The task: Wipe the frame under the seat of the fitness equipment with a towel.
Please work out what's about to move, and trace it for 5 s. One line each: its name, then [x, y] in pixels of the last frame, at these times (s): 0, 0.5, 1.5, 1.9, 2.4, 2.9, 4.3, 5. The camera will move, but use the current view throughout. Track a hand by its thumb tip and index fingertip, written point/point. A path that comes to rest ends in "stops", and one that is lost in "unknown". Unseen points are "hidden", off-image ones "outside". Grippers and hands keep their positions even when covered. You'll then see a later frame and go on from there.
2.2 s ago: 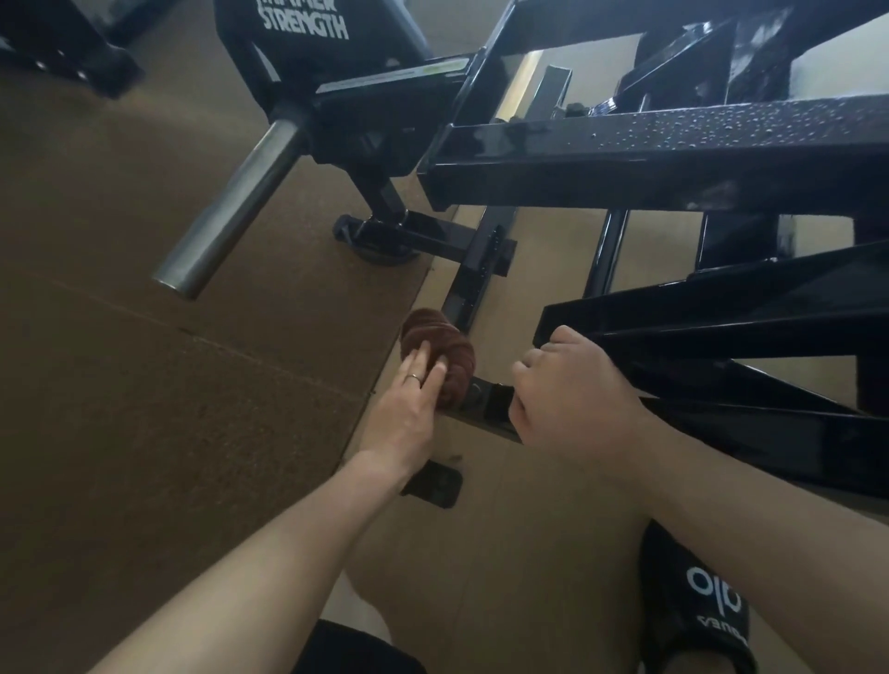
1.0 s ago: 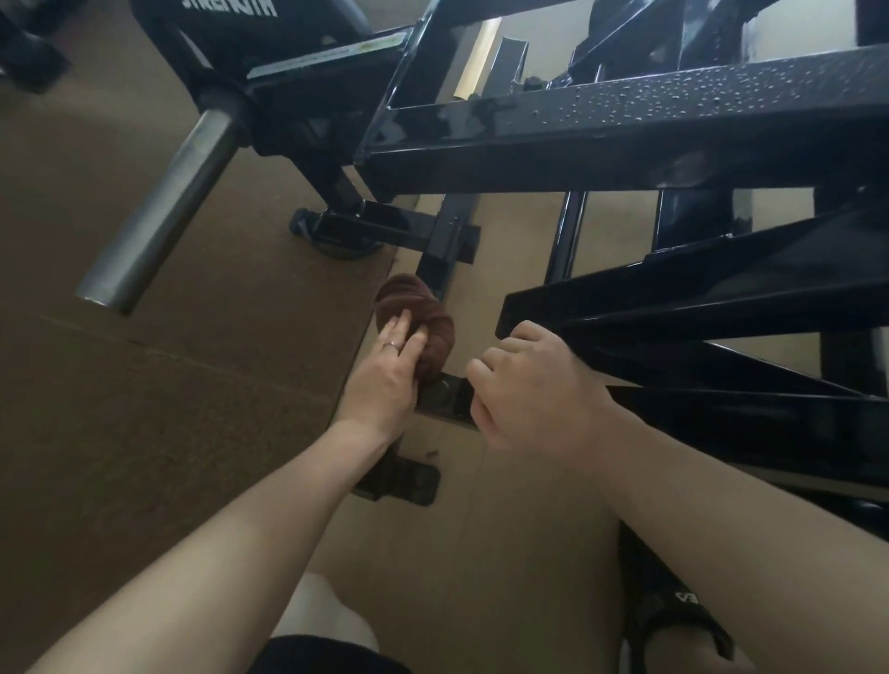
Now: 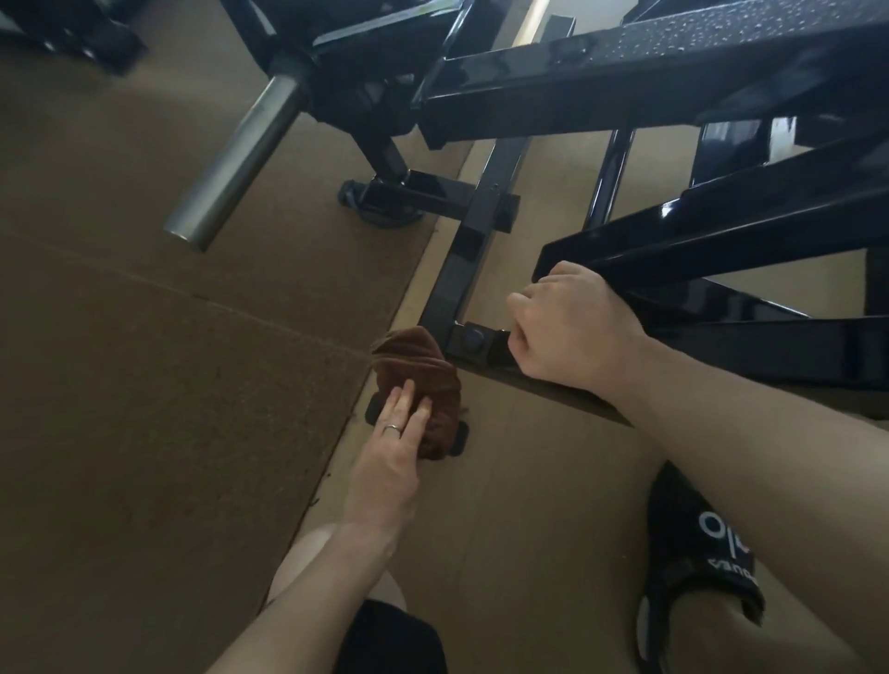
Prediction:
brown towel: [417, 386] [411, 397] [432, 333] [447, 275] [430, 26] [655, 40] [768, 27] [626, 45]
left hand: [411, 450]/[424, 400] [405, 459]/[415, 410] [447, 368]/[426, 316] [449, 289]/[439, 258] [434, 70]/[409, 20] [602, 88]/outside [700, 84]/outside [563, 128]/[617, 51]
right hand: [503, 317]/[525, 326] [510, 317]/[532, 330] [507, 338]/[527, 345] [511, 320]/[522, 337] [506, 323]/[517, 326] [830, 140]/[846, 142] [788, 140]/[796, 159] [781, 168]/[786, 175]

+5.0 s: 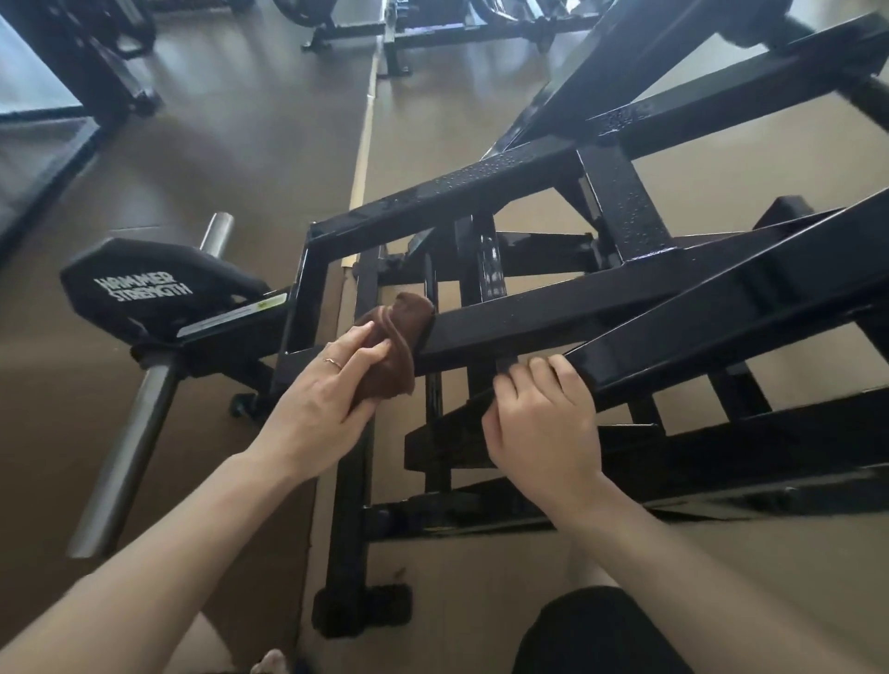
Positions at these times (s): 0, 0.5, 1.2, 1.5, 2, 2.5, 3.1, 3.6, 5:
brown towel: [394, 345] [533, 299] [555, 301] [526, 315] [694, 231] [726, 219] outside [843, 198] [633, 223]
left hand: [376, 399]/[390, 350] [512, 348]/[523, 314] [510, 347]/[536, 314] [482, 362]/[507, 325] [678, 294]/[722, 257] [679, 282]/[738, 254] outside [759, 287]/[855, 237] [634, 209]/[661, 184]
right hand: [500, 397]/[511, 387] [594, 303]/[606, 320] [592, 314]/[602, 329] [618, 307]/[620, 325] [720, 268]/[704, 297] [747, 214]/[750, 254] [748, 232]/[739, 261] [745, 217]/[737, 258] [742, 211]/[746, 262]

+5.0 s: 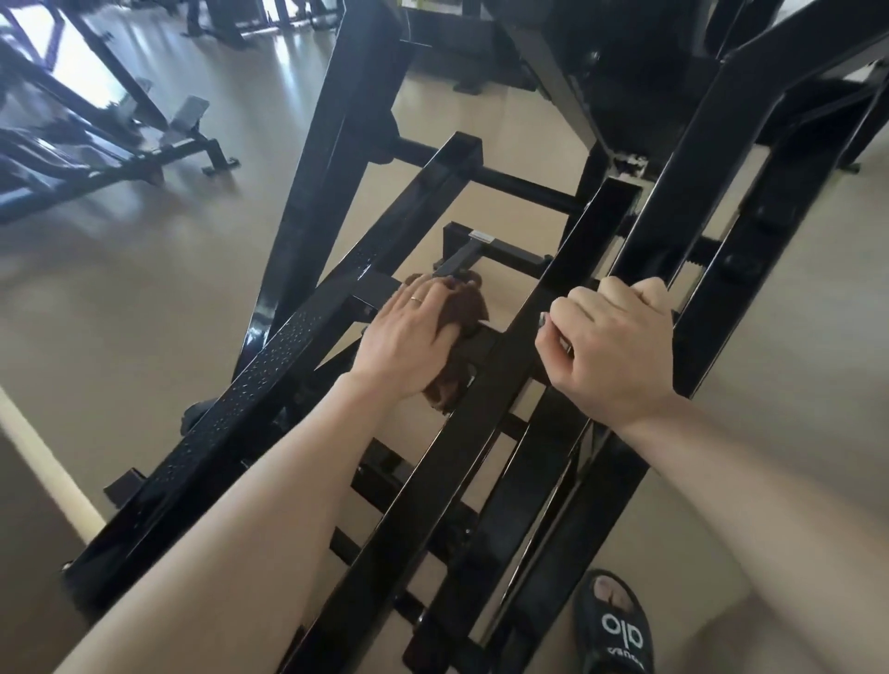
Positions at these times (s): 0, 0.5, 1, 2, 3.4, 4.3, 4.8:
brown towel: [456, 331] [410, 303] [489, 334] [432, 299] [589, 169] [559, 222] [527, 231]
left hand: [452, 321]/[451, 293] [404, 315]/[407, 287] [477, 372]/[488, 337] [427, 333]/[425, 294] [572, 188]/[575, 162] [565, 229]/[582, 189] [540, 214]/[542, 180]
right hand: [551, 304]/[573, 330] [561, 302]/[577, 332] [565, 301]/[578, 333] [526, 337]/[553, 343] [537, 359]/[556, 367] [578, 278]/[606, 274] [570, 282]/[607, 269]

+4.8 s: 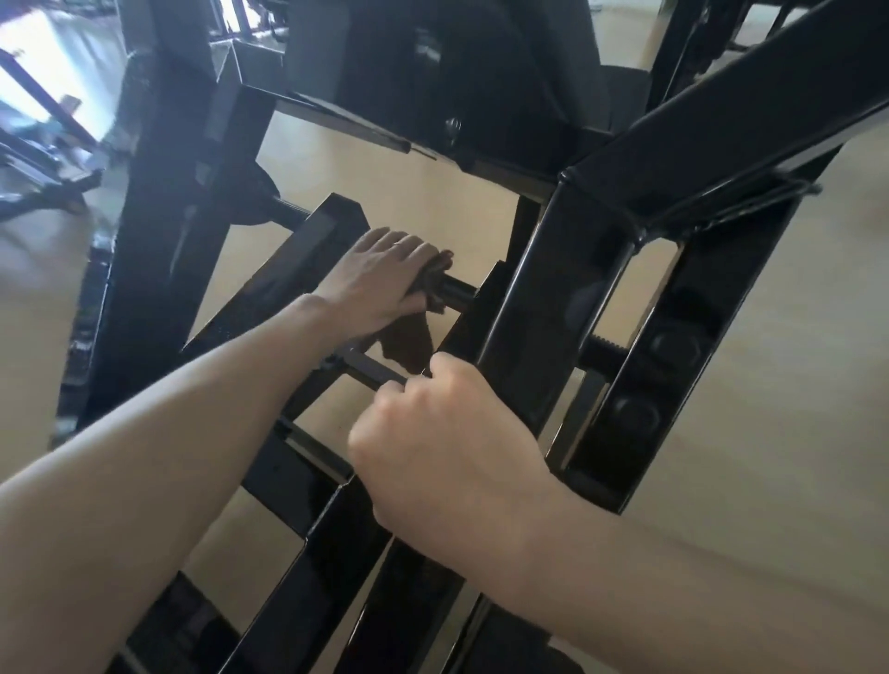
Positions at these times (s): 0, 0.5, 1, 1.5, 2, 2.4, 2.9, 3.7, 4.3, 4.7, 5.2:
brown towel: [414, 317] [416, 296] [201, 500] outside outside outside [155, 616] [172, 627] [172, 623] [175, 637] [177, 666]
left hand: [428, 297]/[429, 255] [409, 265]/[421, 238] [126, 460]/[154, 426] outside/[218, 651] outside outside/[227, 616] [144, 590]/[148, 568] [187, 633]/[180, 618] [169, 632]/[174, 588] [170, 617]/[182, 592] [211, 673]/[229, 629]
right hand: [410, 438]/[424, 459] [413, 430]/[422, 461] [394, 429]/[414, 449] [273, 623]/[304, 620] [245, 621]/[289, 591] [190, 662]/[244, 647] [211, 649]/[248, 645] [218, 645]/[247, 639] [213, 650]/[240, 644] [215, 653]/[243, 649] [198, 661]/[243, 650]

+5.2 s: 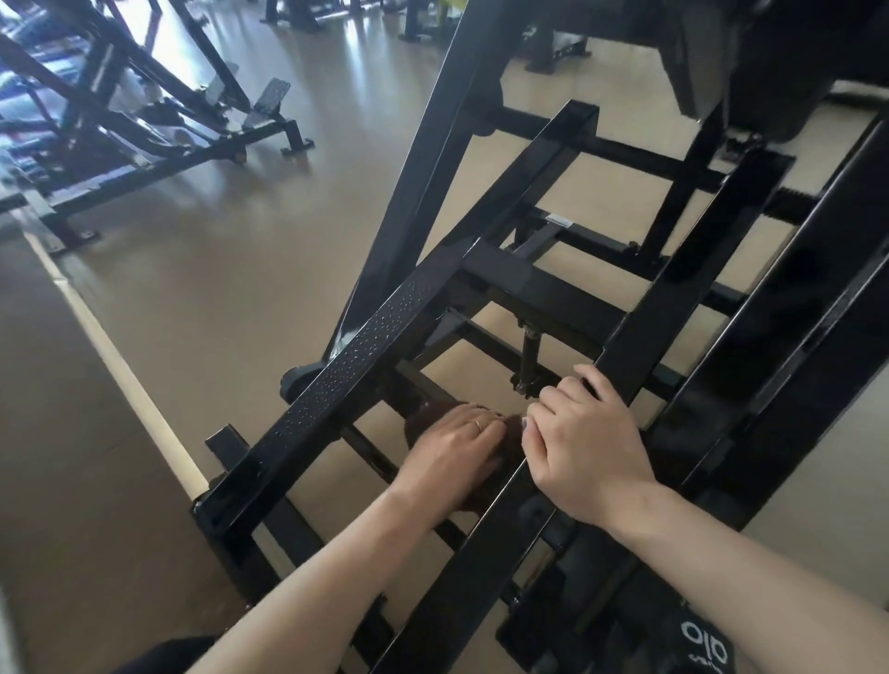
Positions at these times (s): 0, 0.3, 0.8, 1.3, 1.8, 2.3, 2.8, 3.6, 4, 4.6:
brown towel: [472, 445] [484, 337] [566, 121] [546, 180] [544, 189] [556, 166] [435, 297] [328, 407] [393, 338] [287, 444]
left hand: [500, 452]/[509, 426] [470, 289]/[473, 284] [564, 78]/[562, 72] [542, 181]/[546, 156] [537, 176]/[549, 136] [552, 159]/[561, 132] [423, 296]/[432, 268] [312, 429]/[315, 382] [385, 350]/[379, 310] [274, 458]/[265, 415]
right hand: [528, 418]/[539, 429] [508, 406]/[544, 438] [509, 375]/[532, 390] [511, 379]/[532, 394] [521, 311]/[530, 271] [518, 308]/[528, 262] [519, 307]/[537, 278] [516, 311]/[533, 255] [484, 348]/[484, 246] [445, 342]/[449, 258]

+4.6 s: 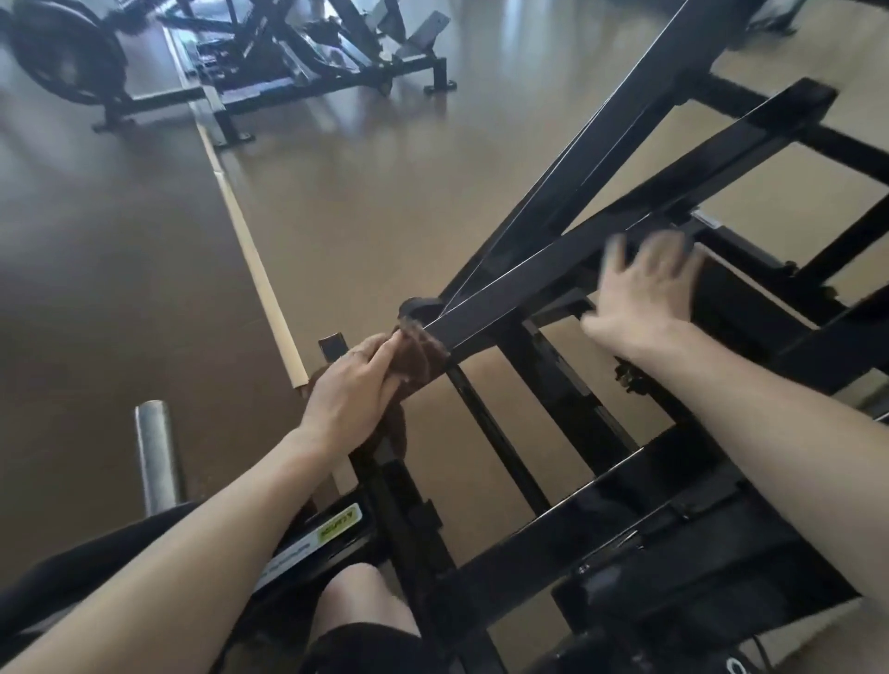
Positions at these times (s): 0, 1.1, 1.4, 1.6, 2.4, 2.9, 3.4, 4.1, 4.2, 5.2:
brown towel: [411, 361] [367, 424] [359, 487] [339, 527] [283, 589] [360, 611] [362, 587] [384, 553] [384, 553] [429, 574]
left hand: [398, 370]/[398, 330] [340, 438]/[342, 418] [331, 506]/[330, 478] [295, 570]/[291, 532] [240, 614]/[231, 585] [333, 621]/[317, 599] [344, 567]/[335, 571] [382, 570]/[366, 532] [368, 565]/[361, 541] [422, 551]/[429, 560]
right hand: [582, 310]/[614, 227] [437, 330]/[437, 302] [434, 334]/[435, 303] [397, 388]/[400, 340] [345, 526]/[335, 478] [377, 537]/[337, 480] outside [419, 596]/[419, 548] [420, 594]/[421, 550] [438, 590]/[434, 579]

